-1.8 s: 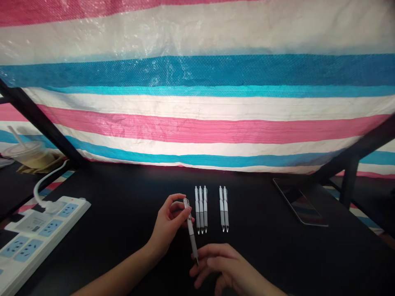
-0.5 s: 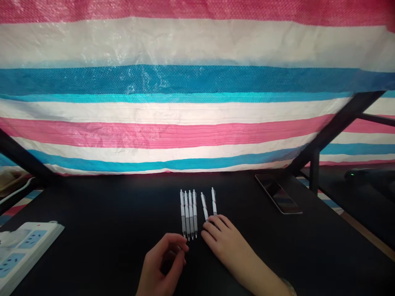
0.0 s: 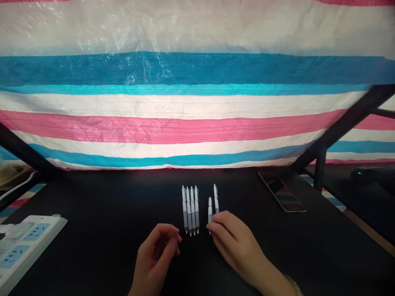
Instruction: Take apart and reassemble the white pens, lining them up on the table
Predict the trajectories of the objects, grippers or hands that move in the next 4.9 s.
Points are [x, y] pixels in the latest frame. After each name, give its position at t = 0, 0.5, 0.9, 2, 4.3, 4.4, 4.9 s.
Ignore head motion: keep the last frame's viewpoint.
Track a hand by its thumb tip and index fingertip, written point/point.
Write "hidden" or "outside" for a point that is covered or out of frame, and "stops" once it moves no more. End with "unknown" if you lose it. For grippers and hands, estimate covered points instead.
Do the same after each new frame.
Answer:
white pen with grey grip: [210, 219] [203, 227] [189, 238] [182, 250] [179, 245] stops
left hand: [176, 235]/[178, 234] [179, 231]/[181, 222] [172, 231]/[177, 230] [169, 236]/[165, 264] unknown
right hand: [215, 231]/[207, 229] [221, 227]/[224, 231] [214, 228]/[216, 235] [205, 237]/[208, 261] [224, 234]/[227, 237] stops

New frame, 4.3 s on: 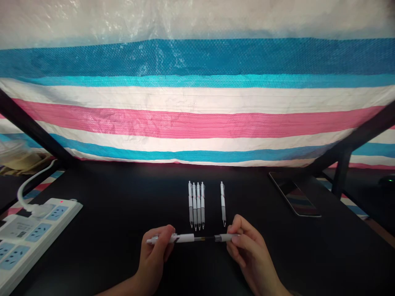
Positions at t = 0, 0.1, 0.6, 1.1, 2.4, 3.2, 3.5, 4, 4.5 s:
right hand: [231, 233]/[234, 236] [231, 232]/[235, 235] [232, 231]/[235, 235] [214, 236]/[211, 234] [211, 236]/[211, 248] [209, 240]/[211, 252] [207, 244]/[208, 255] [205, 243]/[210, 266] [200, 252]/[196, 266]

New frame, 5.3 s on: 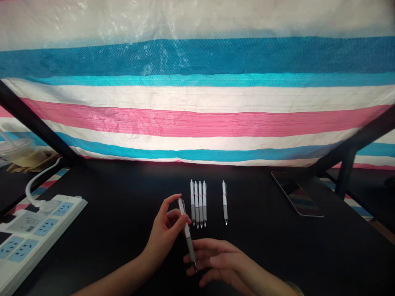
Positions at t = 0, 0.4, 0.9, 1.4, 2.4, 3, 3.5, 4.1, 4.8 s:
white pen with grey grip: [188, 233] [188, 232] [188, 234] [186, 220] [189, 202] stops
white pen with grey grip: [225, 203] [225, 203] [225, 203] [225, 203] [225, 203] [210, 205] [193, 243] [186, 247] [187, 244]
left hand: [187, 215]/[181, 197] [187, 214]/[179, 195] [188, 214]/[180, 197] [187, 204]/[180, 185] [201, 251]/[197, 251] [199, 239]/[194, 243] [184, 246]/[186, 245] [178, 237]/[183, 268] [179, 235]/[184, 269]
right hand: [210, 266]/[190, 247] [211, 266]/[190, 246] [211, 268]/[189, 247] [210, 266]/[192, 245] [225, 212]/[234, 222] [223, 215]/[227, 235] [218, 230]/[227, 268] [203, 247]/[209, 260] [211, 238]/[217, 259]

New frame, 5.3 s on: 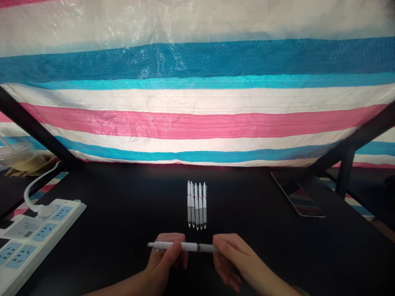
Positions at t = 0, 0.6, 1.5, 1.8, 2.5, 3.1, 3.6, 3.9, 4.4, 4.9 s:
white pen with grey grip: [186, 247] [183, 242] [180, 240] [179, 241] [186, 242] stops
left hand: [179, 237]/[185, 272] [175, 234]/[183, 265] [169, 234]/[180, 260] [168, 235]/[179, 262] [176, 237]/[185, 238] [181, 236]/[186, 265] [183, 236]/[188, 263] stops
right hand: [212, 237]/[217, 261] [214, 242]/[220, 245] [229, 236]/[233, 235] [230, 237]/[234, 236] [209, 243]/[212, 243] [211, 244]/[208, 255] [209, 243]/[207, 244] [210, 239]/[208, 254] [207, 246]/[205, 247] [206, 248]/[208, 263]

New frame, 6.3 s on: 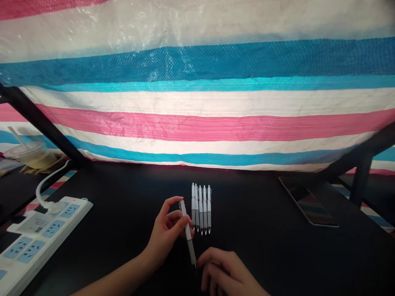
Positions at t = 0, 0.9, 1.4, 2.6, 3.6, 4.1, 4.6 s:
white pen with grey grip: [197, 209] [197, 209] [197, 209] [197, 209] [207, 219] stops
white pen with grey grip: [193, 207] [193, 207] [193, 207] [193, 207] [204, 218] stops
white pen with grey grip: [188, 234] [186, 229] [186, 232] [190, 203] [200, 217] stops
white pen with grey grip: [201, 210] [201, 210] [201, 210] [201, 210] [212, 219] stops
white pen with grey grip: [205, 210] [205, 210] [205, 210] [205, 210] [217, 219] stops
white pen with grey grip: [209, 210] [209, 210] [209, 210] [209, 210] [221, 219] stops
left hand: [189, 216]/[184, 198] [186, 211]/[180, 196] [186, 211]/[180, 197] [187, 203]/[190, 193] [203, 239]/[211, 224] stops
right hand: [203, 264]/[198, 270] [203, 263]/[198, 268] [202, 264]/[197, 268] [217, 232]/[210, 231] [226, 224]/[219, 224] stops

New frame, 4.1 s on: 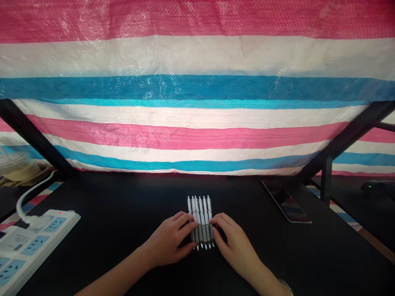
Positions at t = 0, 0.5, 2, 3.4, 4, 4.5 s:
left hand: [193, 244]/[202, 225] [193, 243]/[202, 226] [201, 253]/[200, 242] [190, 238]/[196, 237] [183, 232]/[193, 233] [175, 219]/[183, 221]
right hand: [215, 226]/[208, 227] [215, 227]/[208, 227] [216, 227]/[209, 228] [216, 226]/[210, 226] [218, 224]/[213, 223] [200, 259]/[187, 248]

